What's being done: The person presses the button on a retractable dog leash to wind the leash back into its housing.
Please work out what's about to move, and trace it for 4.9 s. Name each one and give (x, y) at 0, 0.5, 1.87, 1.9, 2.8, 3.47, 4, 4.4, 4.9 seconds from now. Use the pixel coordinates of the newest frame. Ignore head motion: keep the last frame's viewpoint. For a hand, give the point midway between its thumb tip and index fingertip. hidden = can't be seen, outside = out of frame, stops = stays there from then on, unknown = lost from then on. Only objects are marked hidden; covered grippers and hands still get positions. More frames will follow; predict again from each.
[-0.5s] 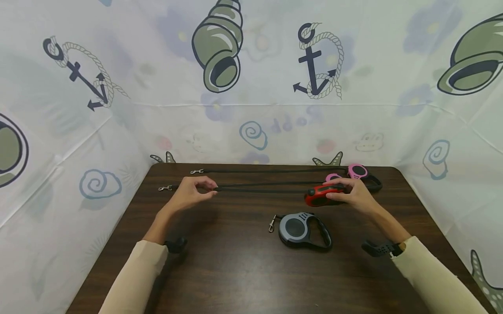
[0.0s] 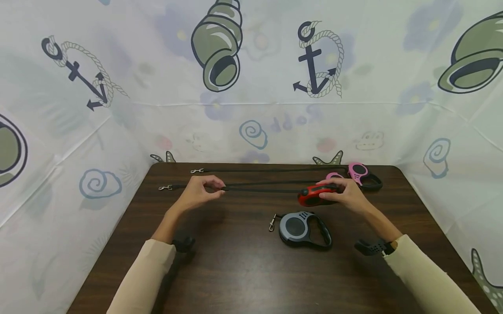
red retractable dog leash: (317, 195) (311, 194) (294, 195) (294, 195) (290, 196) (292, 197) stops
left hand: (218, 190) (227, 190) (250, 192) (251, 192) (264, 194) (267, 195) stops
right hand: (313, 189) (307, 188) (290, 189) (289, 189) (286, 190) (286, 190) (288, 189) (291, 189) (293, 192)

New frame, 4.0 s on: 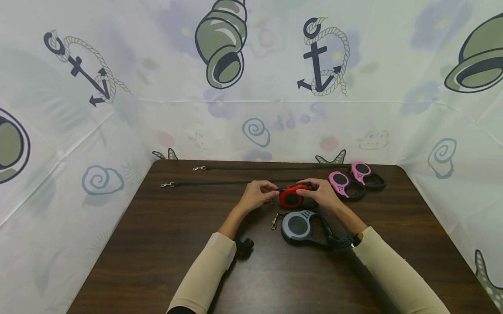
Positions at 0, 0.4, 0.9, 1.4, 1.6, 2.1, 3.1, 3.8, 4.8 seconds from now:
left hand: (271, 192) (272, 191) (272, 195) (271, 195) (271, 195) (264, 193) (226, 190) (190, 184) (178, 184)
right hand: (290, 187) (294, 188) (296, 191) (297, 192) (299, 192) (304, 194) (332, 195) (338, 193) (335, 192)

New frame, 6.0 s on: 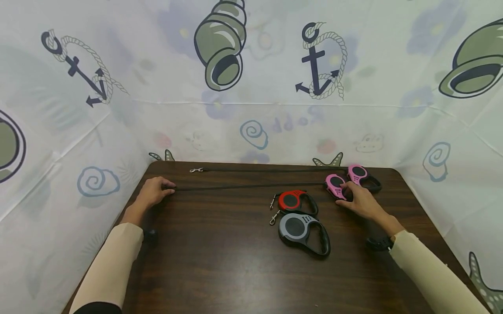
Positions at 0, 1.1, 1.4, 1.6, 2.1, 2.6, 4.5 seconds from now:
pink retractable dog leash: (340, 188) (341, 186) (343, 185) (344, 185) (350, 184) (356, 185) (371, 198)
left hand: (168, 188) (165, 189) (163, 187) (163, 187) (164, 192) (166, 200) (163, 196)
right hand: (332, 195) (332, 191) (334, 187) (336, 184) (345, 180) (353, 179) (371, 185)

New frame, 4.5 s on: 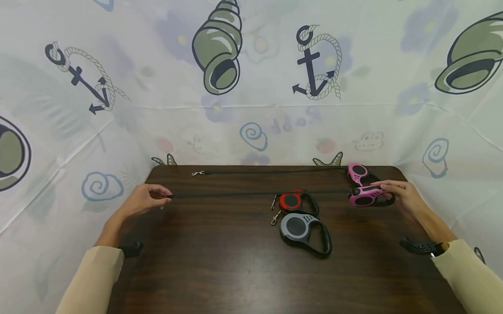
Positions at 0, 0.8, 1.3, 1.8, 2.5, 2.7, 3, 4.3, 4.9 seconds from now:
pink retractable dog leash: (369, 195) (366, 196) (360, 198) (353, 198) (347, 198) (345, 198) (341, 198) (317, 199) (306, 200)
left hand: (165, 199) (165, 198) (168, 197) (170, 197) (179, 194) (183, 194) (188, 194) (212, 193) (220, 195)
right hand: (370, 184) (367, 186) (357, 191) (351, 190) (346, 191) (343, 191) (339, 191) (314, 191) (303, 192)

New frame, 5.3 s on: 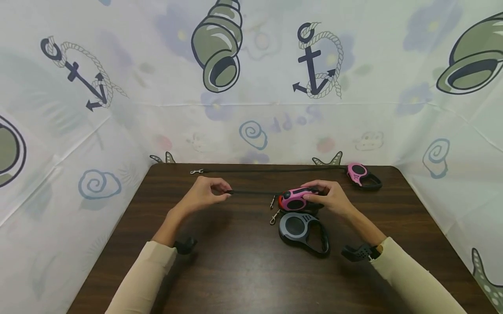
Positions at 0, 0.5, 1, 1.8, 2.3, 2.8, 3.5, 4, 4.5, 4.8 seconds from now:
pink retractable dog leash: (300, 199) (292, 200) (284, 200) (272, 201) (268, 202) (262, 201) (251, 200) (250, 198) stops
left hand: (224, 194) (229, 195) (235, 197) (241, 199) (242, 200) (238, 199) (226, 197) (225, 194) stops
right hand: (297, 192) (289, 193) (281, 193) (269, 194) (264, 194) (259, 191) (246, 190) (246, 190) (248, 189) (250, 188)

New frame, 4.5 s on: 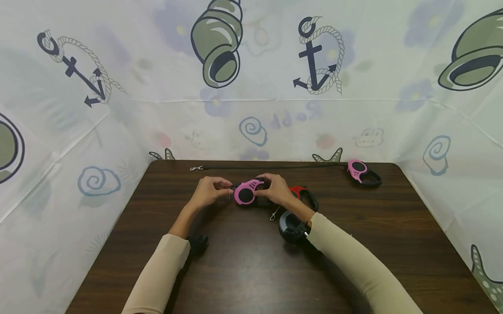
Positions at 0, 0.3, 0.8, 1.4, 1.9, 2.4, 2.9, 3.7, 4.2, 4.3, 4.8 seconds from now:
left hand: (226, 189) (226, 188) (228, 188) (229, 190) (224, 186) (208, 179) (198, 175) (202, 172) (205, 171) (205, 171) (201, 173)
right hand: (248, 186) (250, 185) (252, 186) (253, 186) (263, 182) (287, 183) (314, 181) (345, 177) (346, 178) stops

